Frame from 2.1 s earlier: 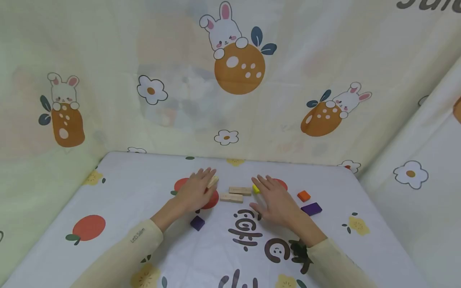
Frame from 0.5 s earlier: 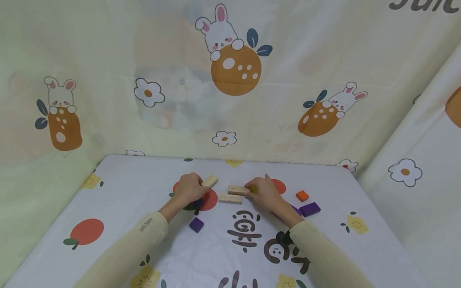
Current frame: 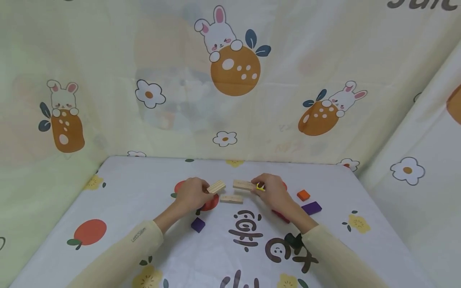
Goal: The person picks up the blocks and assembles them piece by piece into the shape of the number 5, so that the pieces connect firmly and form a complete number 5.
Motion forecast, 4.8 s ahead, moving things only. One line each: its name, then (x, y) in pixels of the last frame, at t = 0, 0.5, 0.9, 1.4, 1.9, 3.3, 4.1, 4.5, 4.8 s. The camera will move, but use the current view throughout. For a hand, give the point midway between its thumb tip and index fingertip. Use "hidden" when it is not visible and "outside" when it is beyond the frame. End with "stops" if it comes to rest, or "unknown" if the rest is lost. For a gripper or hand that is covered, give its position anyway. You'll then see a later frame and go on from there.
plain wooden block: (215, 187) (225, 204) (226, 212) (226, 212) (227, 212) (232, 212) stops
plain wooden block: (243, 185) (250, 202) (251, 212) stops
left hand: (219, 191) (226, 207) (228, 214) (228, 215) (231, 210) (239, 215) (239, 215) (237, 213) (232, 204)
right hand: (259, 185) (265, 203) (265, 213) (265, 213) (265, 213) (264, 210) (263, 209) (263, 208) (265, 200)

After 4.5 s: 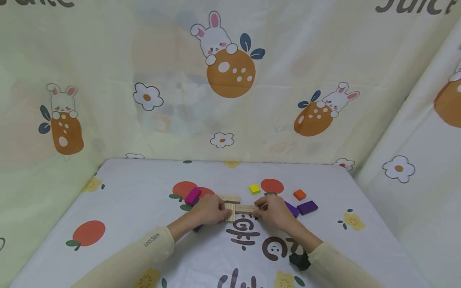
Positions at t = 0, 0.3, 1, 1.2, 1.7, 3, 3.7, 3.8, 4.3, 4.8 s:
plain wooden block: (229, 198) (229, 198) (229, 198) (228, 199) (229, 199) (235, 195) (239, 190) (241, 191) (248, 208) (254, 228)
magenta rectangular block: (193, 195) (193, 195) (193, 195) (193, 195) (192, 196) (186, 193) (195, 190) (199, 192) (221, 213) (227, 239)
left hand: (235, 213) (229, 204) (205, 190) (202, 190) (203, 192) (196, 191) (203, 189) (207, 190) (228, 212) (235, 238)
right hand: (260, 207) (262, 199) (247, 192) (245, 193) (243, 195) (249, 194) (253, 191) (255, 191) (263, 208) (268, 227)

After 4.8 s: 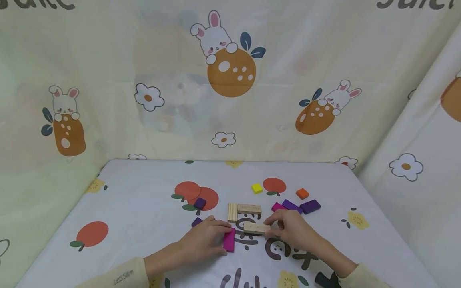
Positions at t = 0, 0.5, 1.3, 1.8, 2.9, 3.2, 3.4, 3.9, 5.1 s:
plain wooden block: (256, 228) (256, 230) (255, 230) (255, 231) (254, 234) (252, 234) stops
left hand: (238, 239) (239, 238) (240, 232) stops
right hand: (271, 227) (270, 229) (270, 230) (270, 232) (270, 233) (269, 233) (267, 234) (266, 234) (274, 214)

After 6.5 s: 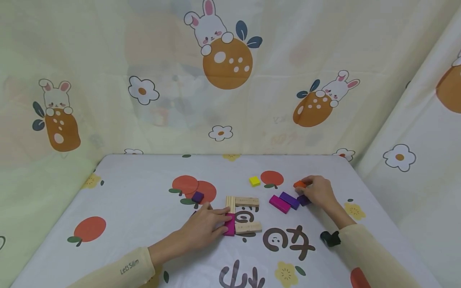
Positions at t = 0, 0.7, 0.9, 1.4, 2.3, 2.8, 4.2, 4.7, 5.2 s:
small orange square block: (300, 185) (297, 183) (291, 183) (278, 186) (265, 201) stops
right hand: (305, 185) (301, 182) (295, 182) (283, 187) (270, 201) (269, 202) (270, 185) (265, 179) (263, 179)

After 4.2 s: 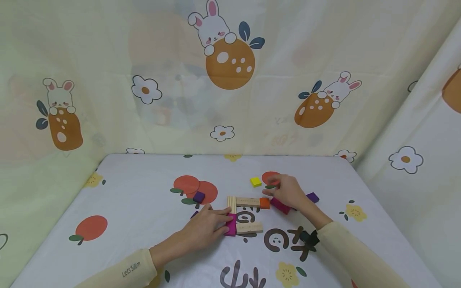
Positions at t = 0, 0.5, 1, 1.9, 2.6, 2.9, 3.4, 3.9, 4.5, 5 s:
small yellow square block: (256, 182) (256, 182) (256, 181) (258, 181) (265, 195) (269, 204) (270, 215) (270, 220) stops
right hand: (272, 186) (266, 180) (264, 180) (266, 180) (273, 195) (277, 205) (277, 214) (278, 219) stops

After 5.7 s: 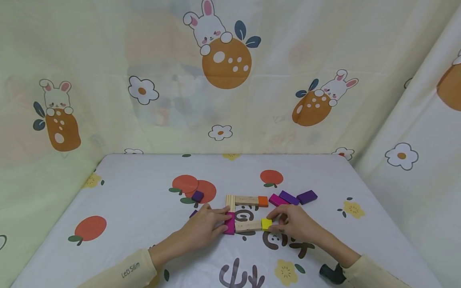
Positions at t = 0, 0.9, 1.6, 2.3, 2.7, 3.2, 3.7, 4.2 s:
right hand: (274, 222) (273, 223) (283, 208) (314, 195) (315, 197) (315, 197) stops

